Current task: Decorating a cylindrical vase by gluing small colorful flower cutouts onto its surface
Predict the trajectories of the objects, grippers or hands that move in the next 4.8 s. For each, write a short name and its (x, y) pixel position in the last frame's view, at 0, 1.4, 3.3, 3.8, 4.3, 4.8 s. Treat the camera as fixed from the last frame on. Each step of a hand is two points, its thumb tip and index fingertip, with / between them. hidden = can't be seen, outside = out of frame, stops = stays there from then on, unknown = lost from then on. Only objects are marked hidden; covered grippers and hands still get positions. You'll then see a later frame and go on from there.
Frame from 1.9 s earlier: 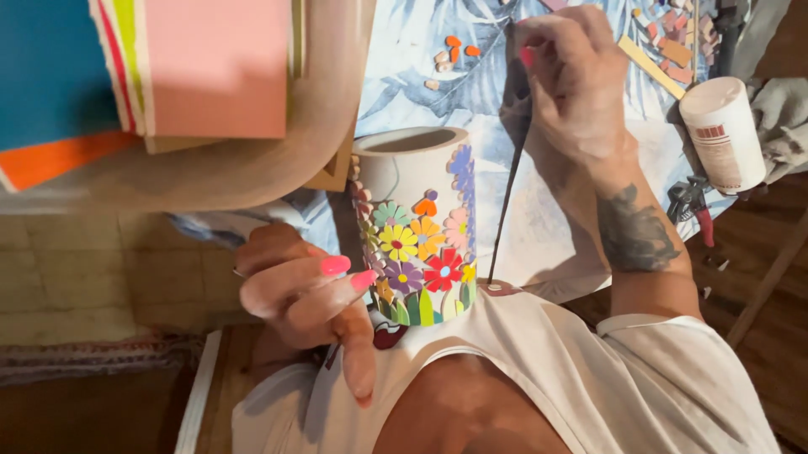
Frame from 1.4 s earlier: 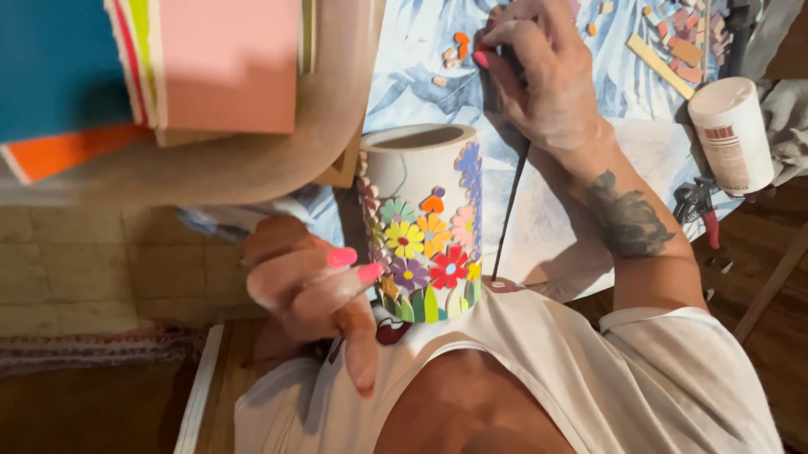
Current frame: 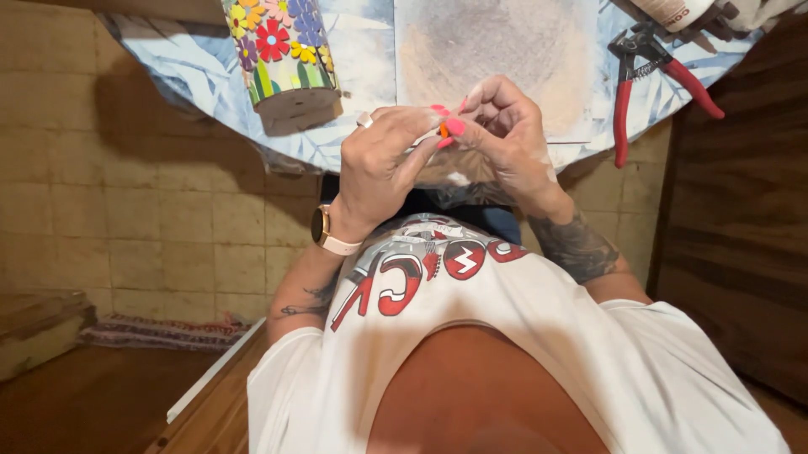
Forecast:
left hand: (440, 134)/(440, 119) (472, 201)/(473, 138) (446, 189)/(437, 143) (449, 190)/(435, 140) (445, 139)/(449, 118) (454, 163)/(443, 136)
right hand: (450, 124)/(469, 112) (513, 126)/(521, 132) (447, 112)/(459, 116) (538, 117)/(543, 113) (454, 127)/(461, 142) (494, 126)/(508, 132)

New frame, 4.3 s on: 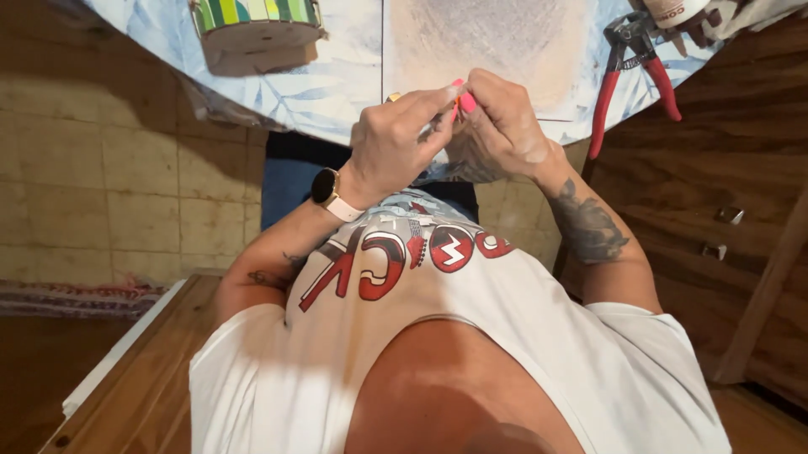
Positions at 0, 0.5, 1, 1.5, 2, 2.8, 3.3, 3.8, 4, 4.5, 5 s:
left hand: (447, 109)/(459, 85) (450, 137)/(442, 104) (442, 172)/(427, 114) (449, 116)/(450, 79) (450, 114)/(451, 99) (443, 163)/(435, 99) (454, 144)/(440, 94) (442, 114)/(451, 92) (441, 115)/(445, 94) (437, 145)/(430, 104) (437, 166)/(424, 107)
right hand: (466, 97)/(463, 115) (491, 98)/(503, 107) (416, 59)/(432, 59) (489, 81)/(495, 99) (470, 96)/(472, 115) (434, 67)/(432, 64) (546, 98)/(552, 77) (461, 99)/(457, 118) (460, 99)/(450, 117) (496, 96)/(509, 118) (438, 53)/(445, 62)

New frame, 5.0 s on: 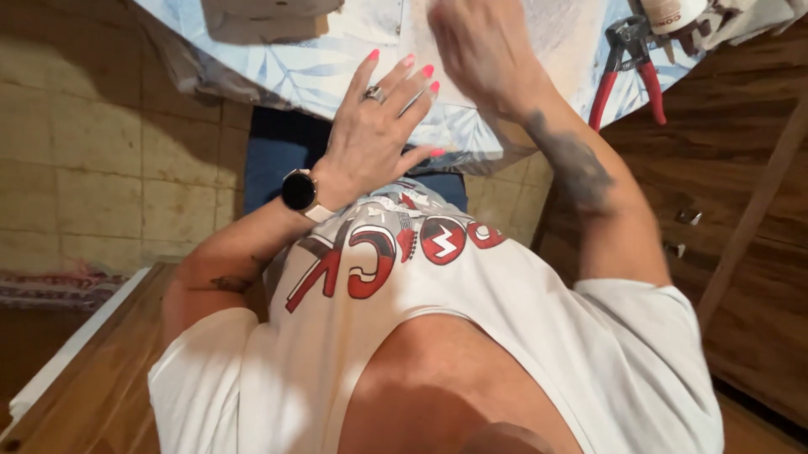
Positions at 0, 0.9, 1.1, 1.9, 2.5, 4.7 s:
left hand: (439, 153)/(430, 91) (431, 163)/(425, 91) (433, 166)/(424, 90) (445, 176)/(448, 94) (476, 99)/(491, 66) (446, 158)/(447, 103)

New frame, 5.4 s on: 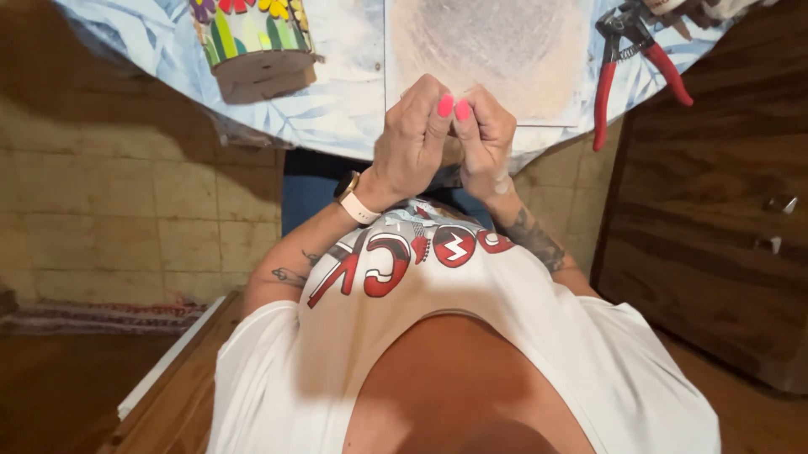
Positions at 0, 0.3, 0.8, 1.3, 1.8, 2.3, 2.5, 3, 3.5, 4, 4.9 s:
left hand: (448, 102)/(444, 118) (443, 100)/(451, 117) (459, 115)/(451, 115) (458, 120)/(452, 125) (444, 127)/(452, 107) (456, 143)/(478, 104) (454, 134)/(475, 103) (456, 130)/(466, 107) (455, 133)/(462, 111) (453, 135)/(457, 110) (447, 179)/(443, 121)
right hand: (461, 105)/(460, 130) (465, 106)/(455, 130) (470, 102)/(466, 127) (471, 109)/(464, 134) (477, 108)/(470, 134) (487, 99)/(474, 123) (481, 105)/(468, 127) (477, 112)/(462, 127) (477, 118)/(463, 135) (466, 120)/(458, 137) (497, 108)/(504, 109)

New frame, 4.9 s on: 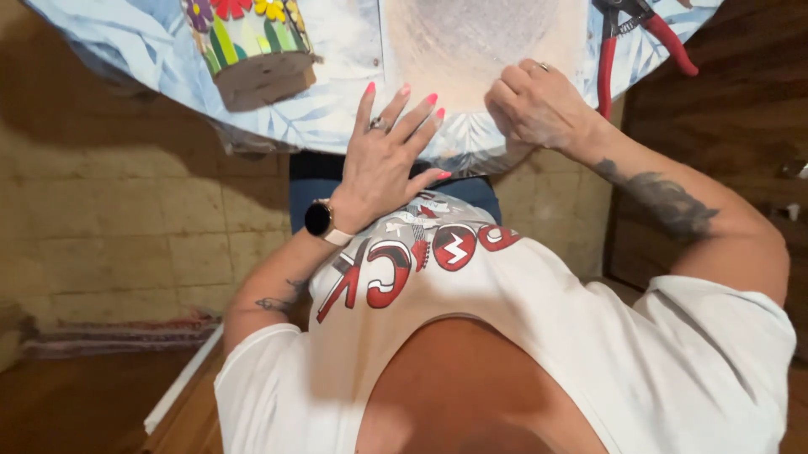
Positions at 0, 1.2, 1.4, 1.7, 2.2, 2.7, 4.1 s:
left hand: (448, 171)/(439, 114) (441, 71)/(461, 64) (449, 54)/(473, 44) (465, 64)/(478, 34) (464, 61)/(478, 31) (462, 75)/(475, 44) (458, 81)/(466, 57)
right hand: (493, 96)/(499, 96) (464, 73)/(450, 92) (471, 61)/(455, 85) (478, 58)/(461, 82) (474, 59)/(458, 79) (473, 74)/(462, 88) (473, 73)/(463, 93)

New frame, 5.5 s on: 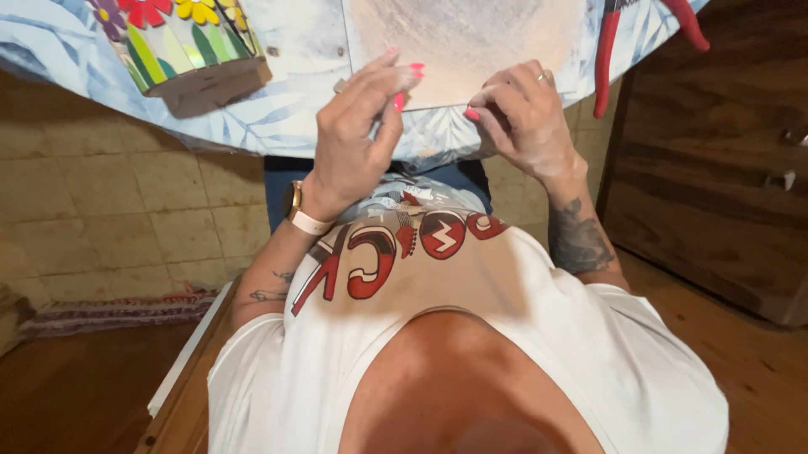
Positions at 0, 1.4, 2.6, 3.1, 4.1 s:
small orange petal tile: hidden (445, 78) (433, 90) (434, 89) hidden
left hand: (394, 97)/(415, 75) (420, 90)/(415, 92) (426, 99)/(423, 110) (428, 102)/(422, 110) (434, 110)/(433, 102)
right hand: (469, 104)/(479, 103) (454, 72)/(453, 101) (444, 83)/(448, 111) (444, 82)/(451, 113) (440, 102)/(450, 102)

